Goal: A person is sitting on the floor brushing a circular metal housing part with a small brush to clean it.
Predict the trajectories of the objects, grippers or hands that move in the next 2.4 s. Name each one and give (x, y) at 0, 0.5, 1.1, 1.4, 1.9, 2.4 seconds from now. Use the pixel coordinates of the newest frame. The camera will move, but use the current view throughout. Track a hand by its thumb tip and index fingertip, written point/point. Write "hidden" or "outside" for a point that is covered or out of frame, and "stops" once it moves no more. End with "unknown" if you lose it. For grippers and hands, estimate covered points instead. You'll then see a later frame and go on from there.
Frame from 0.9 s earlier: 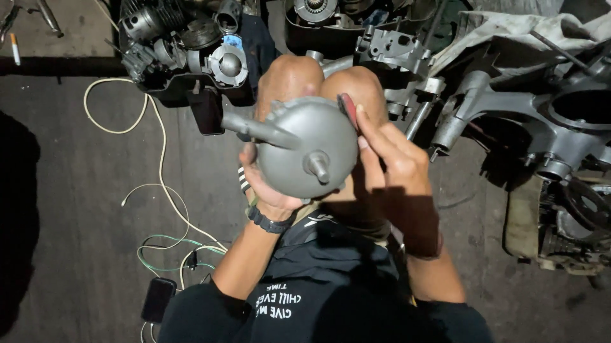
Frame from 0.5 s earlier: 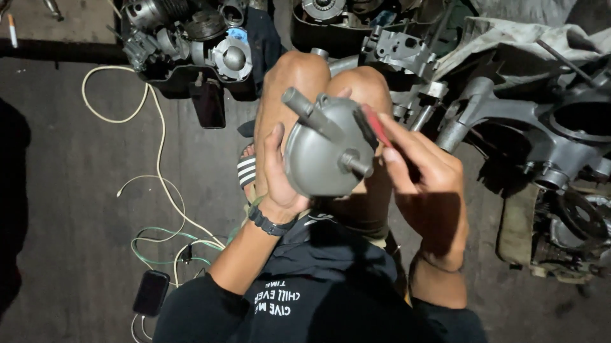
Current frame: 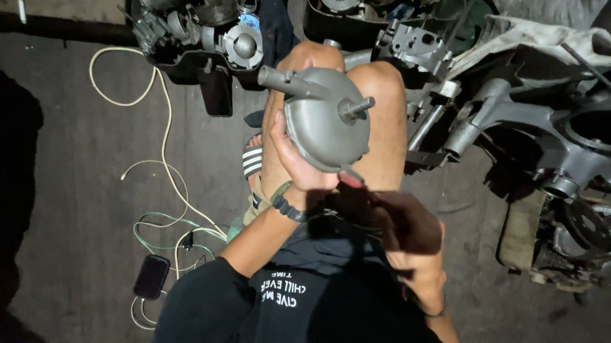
small red brush: (351, 179) (323, 174) (330, 180) (361, 180) (328, 175) (381, 160)
left hand: (279, 112)/(308, 68) (292, 143)/(334, 127) (268, 138)/(286, 109) (262, 125)/(300, 93) (271, 126)/(306, 99) (262, 100)/(313, 74)
right hand: (377, 212)/(376, 196) (341, 195)/(342, 185) (346, 196)/(347, 192) (388, 177)/(382, 178) (355, 180)/(355, 179) (400, 161)/(404, 158)

